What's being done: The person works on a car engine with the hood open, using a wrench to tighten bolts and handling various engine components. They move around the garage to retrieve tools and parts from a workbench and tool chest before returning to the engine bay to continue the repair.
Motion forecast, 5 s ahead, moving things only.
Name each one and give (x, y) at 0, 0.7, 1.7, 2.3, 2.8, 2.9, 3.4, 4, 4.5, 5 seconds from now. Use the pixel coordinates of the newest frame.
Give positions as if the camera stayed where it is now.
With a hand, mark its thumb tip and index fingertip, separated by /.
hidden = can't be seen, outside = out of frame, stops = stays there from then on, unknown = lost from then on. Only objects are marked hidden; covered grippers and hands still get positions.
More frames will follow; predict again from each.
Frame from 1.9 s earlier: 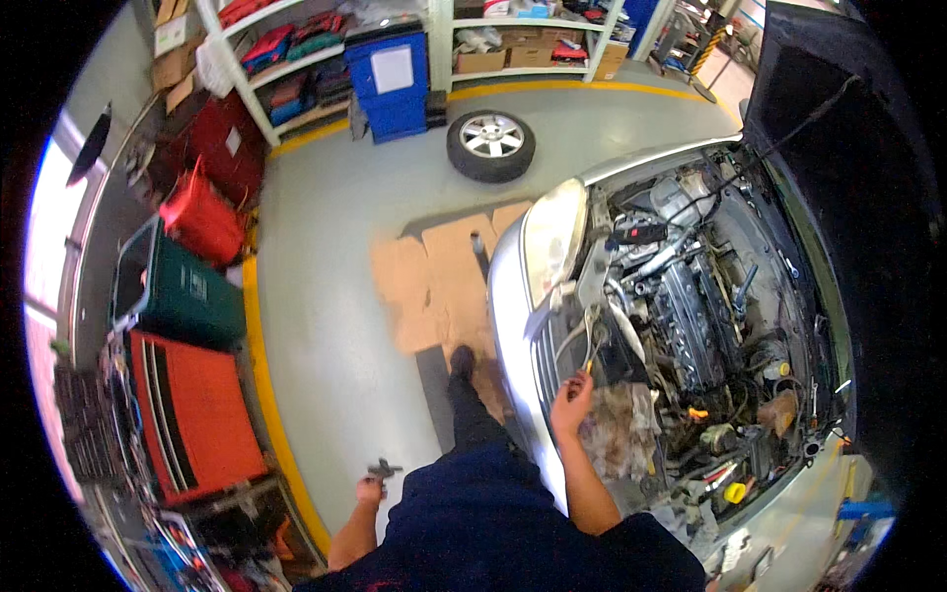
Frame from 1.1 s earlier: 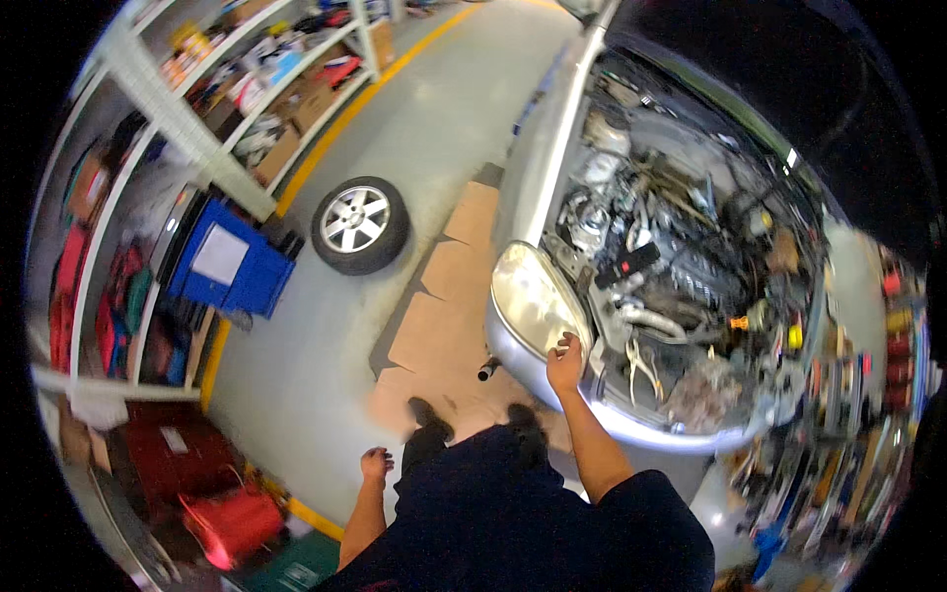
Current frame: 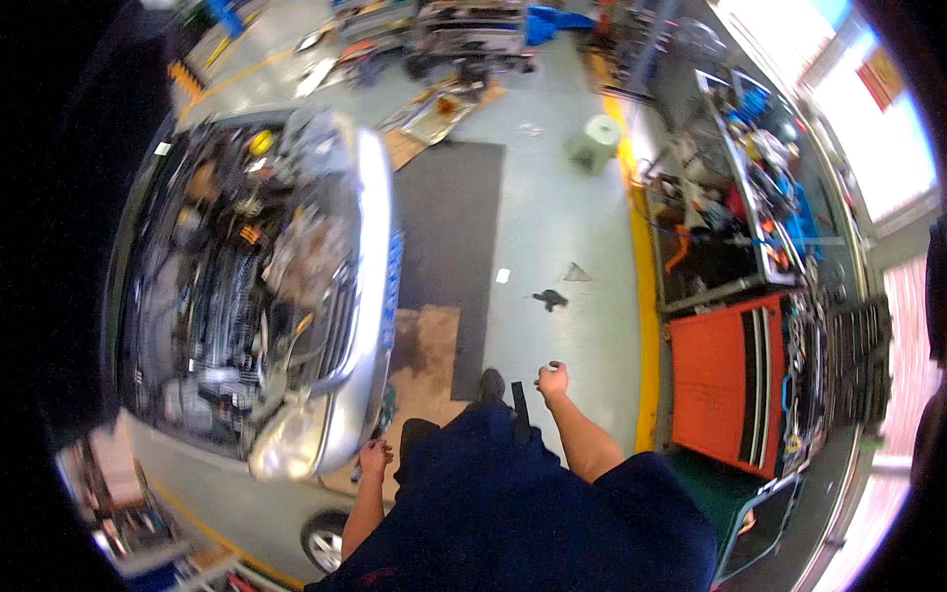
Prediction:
ratchet wrench with black grip: hidden hidden hidden (780, 209) (780, 209) (781, 209) (784, 205) (793, 203) (738, 192) (603, 358)
long steel extension bar: hidden hidden hidden (771, 186) (771, 186) (771, 185) (764, 180) (774, 167) hidden hidden
small chrome socket: hidden hidden hidden hidden hidden hidden hidden (767, 187) (736, 176) (588, 372)
left hand: (385, 444)/(384, 442) (471, 275)/(470, 281) (608, 220)/(602, 223) (647, 195)/(643, 197) (709, 173)/(705, 177) (740, 173)/(737, 177) (770, 197)/(770, 200) (768, 183)/(771, 187) (729, 166)/(734, 169) (582, 363)/(579, 353)
right hand: (541, 371)/(550, 363) (575, 439)/(574, 441) (714, 305)/(715, 305) (738, 298)/(737, 299) (785, 206)/(788, 213) (780, 203)/(786, 214) (784, 203)/(790, 208) (802, 195)/(795, 196) (740, 195)/(732, 196) (603, 376)/(589, 360)

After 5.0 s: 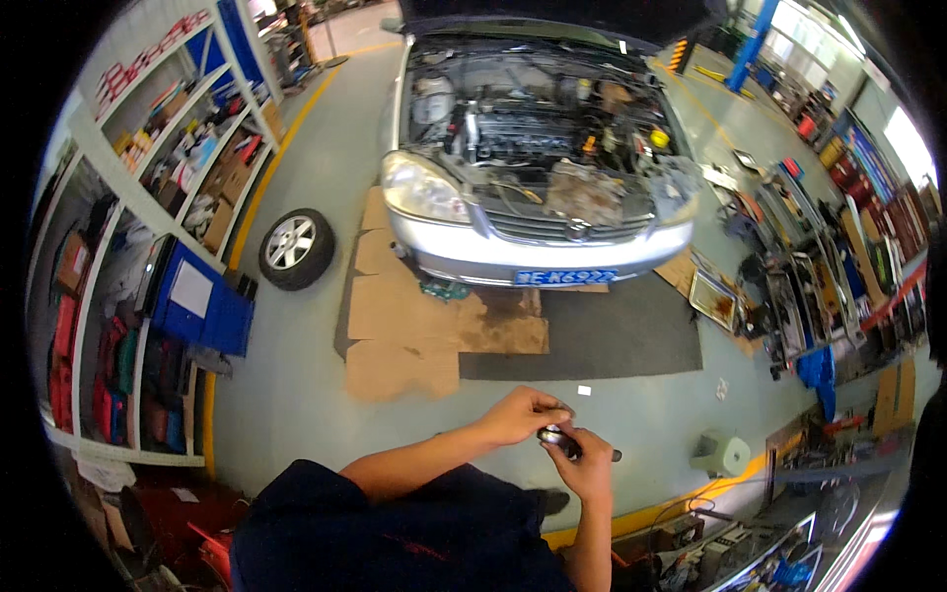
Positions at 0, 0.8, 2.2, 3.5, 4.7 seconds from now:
ratchet wrench with black grip: (565, 443) (373, 169) (468, 146) (469, 152) (471, 157)
small chrome socket: (552, 428) (356, 153) (473, 137) (476, 141) hidden
left hand: (566, 416)/(570, 416) (366, 147)/(370, 158) (475, 136)/(474, 144) stops
right hand: (548, 446)/(562, 429) (377, 170)/(382, 166) (458, 142)/(464, 149) (460, 144)/(463, 154) (468, 160)/(469, 166)

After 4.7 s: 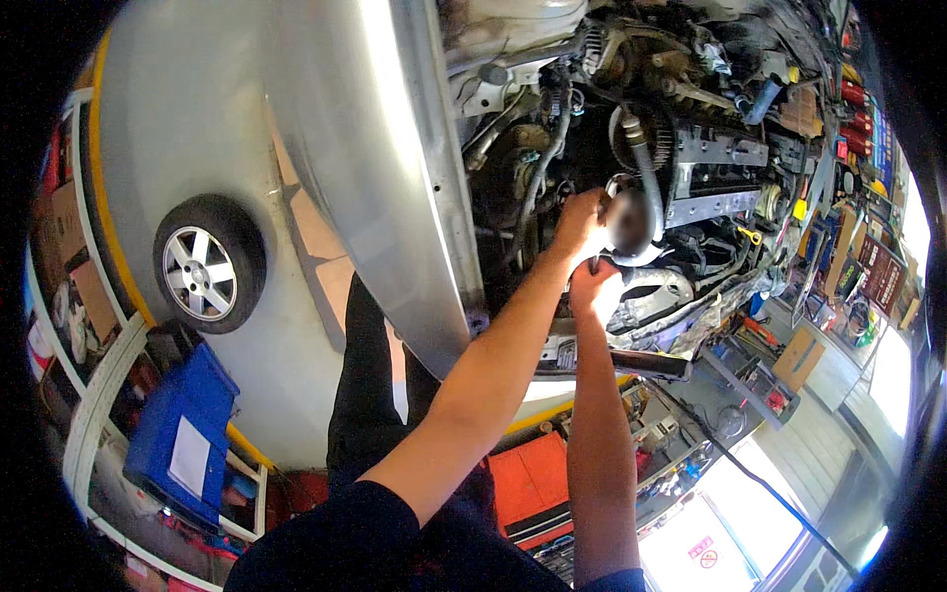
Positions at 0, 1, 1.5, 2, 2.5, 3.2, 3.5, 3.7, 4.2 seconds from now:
ratchet wrench with black grip: (596, 255) (613, 250) (616, 254) (613, 252) (616, 252) (590, 265) (591, 269) (606, 279) (620, 268)
left hand: (626, 203)/(612, 207) (624, 200)/(618, 220) (627, 199)/(618, 210) (624, 194)/(615, 211) (613, 188)/(614, 206) (592, 186)/(584, 195) (604, 191)/(599, 203) (621, 207)/(617, 226) (624, 206)/(617, 228)
right hand: (589, 261)/(589, 276) (584, 253)/(594, 271) (582, 250)/(592, 273) (585, 250)/(596, 268) (585, 256)/(596, 268) (571, 274)/(587, 264) (577, 280)/(587, 271) (595, 287)/(602, 277) (613, 281)/(616, 276)

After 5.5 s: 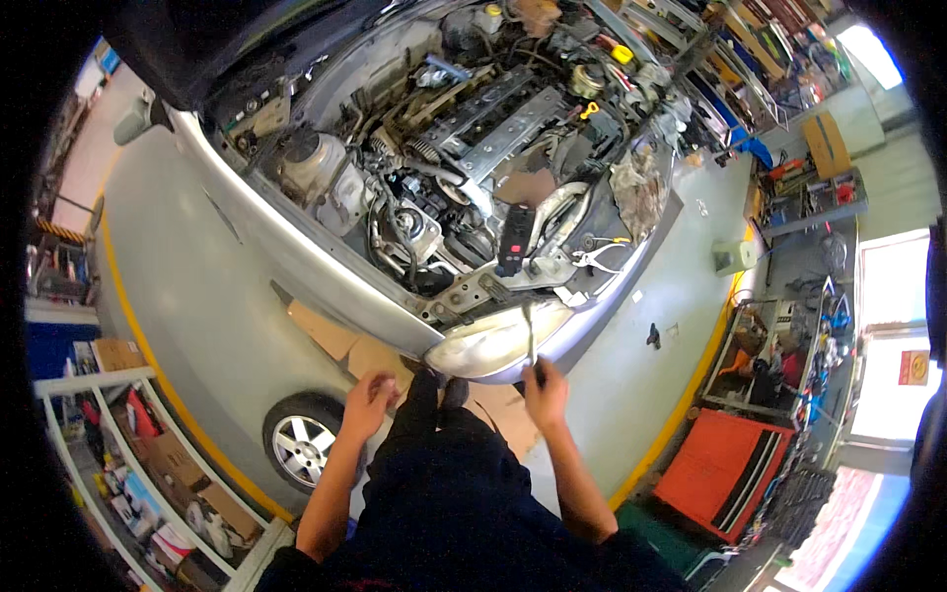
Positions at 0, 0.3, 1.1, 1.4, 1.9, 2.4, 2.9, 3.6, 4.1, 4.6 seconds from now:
ratchet wrench with black grip: (533, 346) (583, 279) (584, 272) hidden hidden hidden hidden hidden hidden hidden
left hand: (396, 382)/(396, 378) (340, 446)/(341, 449) (287, 394)/(288, 393) (236, 251)/(237, 249) (284, 142)/(278, 111) (289, 136)/(293, 102) (288, 136)/(291, 98) (295, 135)/(291, 94) (294, 134)/(291, 99) (326, 54)/(319, 50)
right hand: (527, 367)/(531, 364) (567, 278)/(572, 280) (571, 268)/(593, 267) (549, 321)/(568, 329) (421, 337)/(439, 338) (415, 333)/(433, 332) (422, 341)/(439, 338) (414, 336)/(432, 331) (414, 339)/(430, 333) (415, 284)/(429, 282)

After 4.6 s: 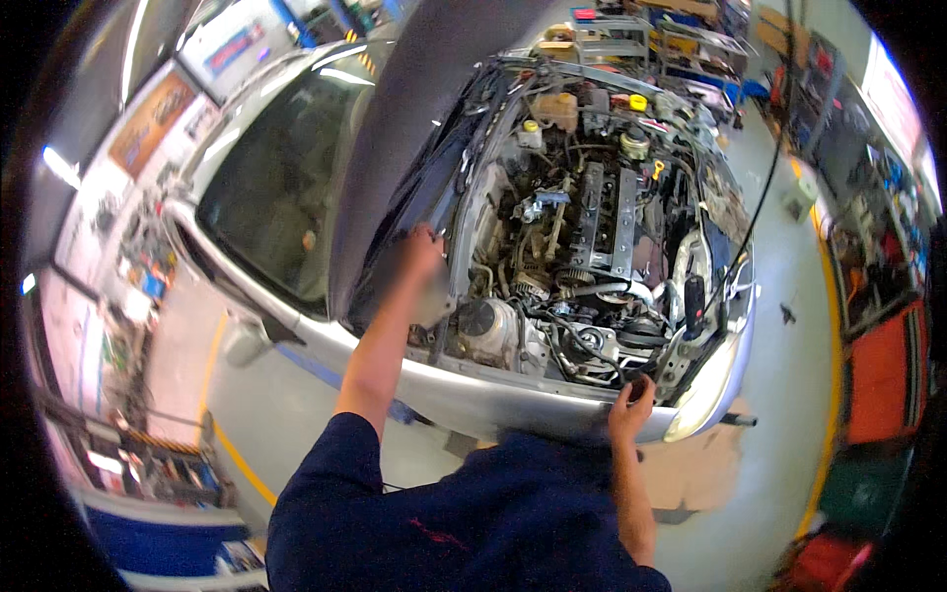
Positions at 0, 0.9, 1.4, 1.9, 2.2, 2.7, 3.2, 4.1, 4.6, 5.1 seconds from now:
handful of small bolts: hidden hidden hidden hidden (416, 217) (413, 226) (419, 217) (503, 266) (600, 369) (598, 390)
left hand: (438, 235)/(427, 234) (439, 198)/(425, 203) (414, 216)/(412, 212) (417, 219)/(416, 218) (418, 218)/(418, 215) (417, 222)/(417, 218) (420, 222)/(420, 217) (501, 269)/(500, 260) (596, 375)/(598, 365) (588, 391)/(591, 381)
right hand: (631, 387)/(641, 379) (614, 401)/(625, 395) (615, 404)/(624, 398) (618, 404)/(625, 399) (619, 403)/(625, 399) (619, 403)/(624, 399) (620, 403)/(624, 399) (613, 386)/(624, 383) (600, 385)/(605, 368) (610, 399)/(604, 387)

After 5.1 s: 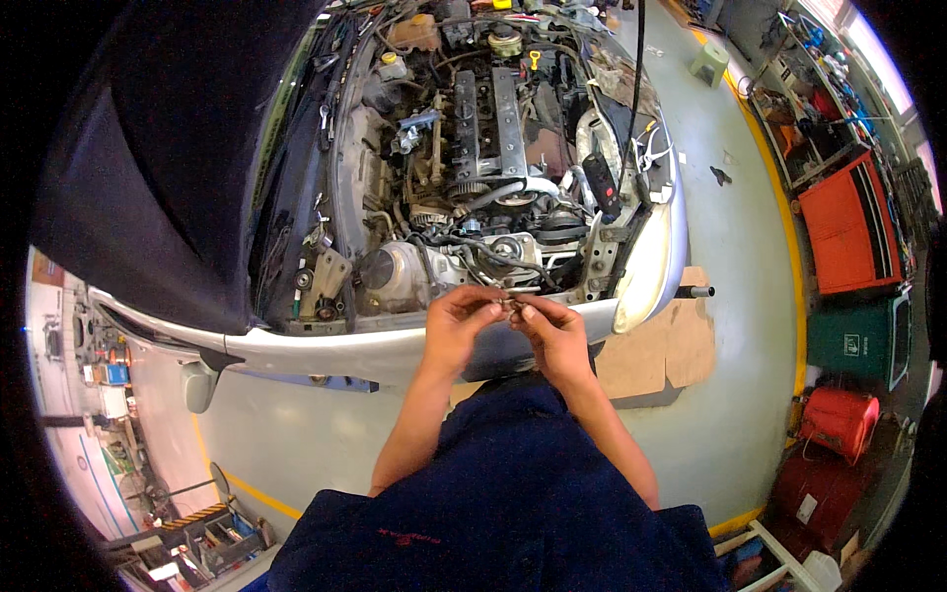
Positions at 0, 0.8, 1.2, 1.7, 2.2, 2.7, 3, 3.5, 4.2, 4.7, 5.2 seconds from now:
handful of small bolts: (509, 305) (473, 310) (470, 311) hidden hidden hidden hidden hidden hidden hidden hidden
single small bolt: hidden (520, 308) (515, 309) (510, 313) (533, 253) (531, 226) (571, 315) (572, 334) (573, 359) hidden hidden
left hand: (497, 310)/(497, 298) (447, 295)/(486, 283) (440, 299)/(483, 282) (429, 304)/(433, 330) (434, 290)/(425, 308) (430, 296)/(419, 314) (429, 294)/(421, 306) (433, 285)/(431, 289) (385, 342)/(389, 341) (308, 191)/(306, 187) (301, 181)/(300, 178)
right hand: (525, 311)/(517, 300) (532, 314)/(526, 302) (529, 312)/(522, 303) (518, 315)/(513, 308) (533, 262)/(535, 255) (535, 230)/(532, 226) (577, 314)/(570, 312) (684, 390)/(682, 384) (579, 358)/(575, 356) (550, 363)/(549, 360) (562, 373)/(561, 368)

